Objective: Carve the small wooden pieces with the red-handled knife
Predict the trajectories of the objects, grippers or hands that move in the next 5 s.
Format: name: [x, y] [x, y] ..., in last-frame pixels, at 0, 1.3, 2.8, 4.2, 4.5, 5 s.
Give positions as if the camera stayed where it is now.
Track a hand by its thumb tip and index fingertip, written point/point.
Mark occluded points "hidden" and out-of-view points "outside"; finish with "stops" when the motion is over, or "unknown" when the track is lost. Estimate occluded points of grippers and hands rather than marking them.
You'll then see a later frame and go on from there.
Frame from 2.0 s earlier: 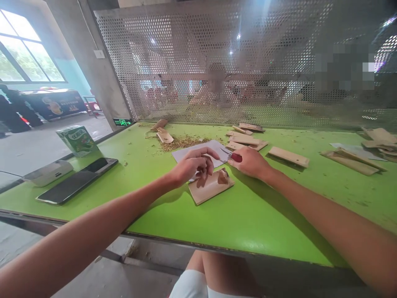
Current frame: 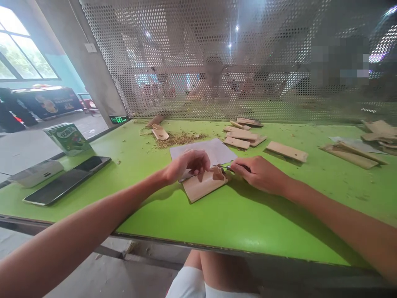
red-handled knife: [232, 168] [239, 171] [239, 168] [239, 171] stops
left hand: [205, 154]/[207, 171] [215, 162]/[209, 177] [205, 174]/[209, 180] [219, 182]/[209, 174] [213, 185]/[205, 182] [213, 185]/[206, 182]
right hand: [230, 167]/[233, 175] [235, 178]/[236, 177] [235, 176]/[237, 174] [237, 177]/[236, 175] [237, 178]/[234, 174] [237, 180]/[233, 179]

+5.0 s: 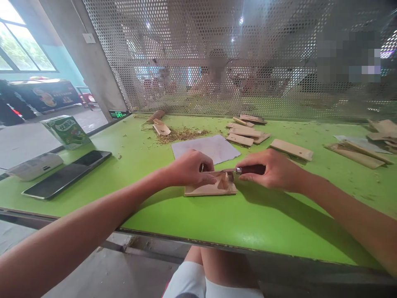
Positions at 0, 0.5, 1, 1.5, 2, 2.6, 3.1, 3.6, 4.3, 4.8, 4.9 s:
left hand: [216, 181]/[209, 179] [215, 181]/[210, 178] [221, 171]/[214, 175] [215, 180]/[214, 177] [221, 171]/[219, 172] [210, 184]/[209, 180] [212, 185]/[206, 180] [212, 177]/[206, 181] [216, 176]/[207, 182] [212, 171]/[208, 181] [211, 171]/[209, 180]

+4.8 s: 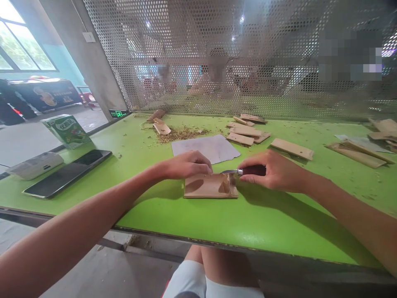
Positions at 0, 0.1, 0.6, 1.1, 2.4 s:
left hand: [212, 171]/[208, 180] [211, 171]/[209, 180] [208, 171]/[209, 180] [201, 179]/[208, 183] [204, 181]/[208, 183]

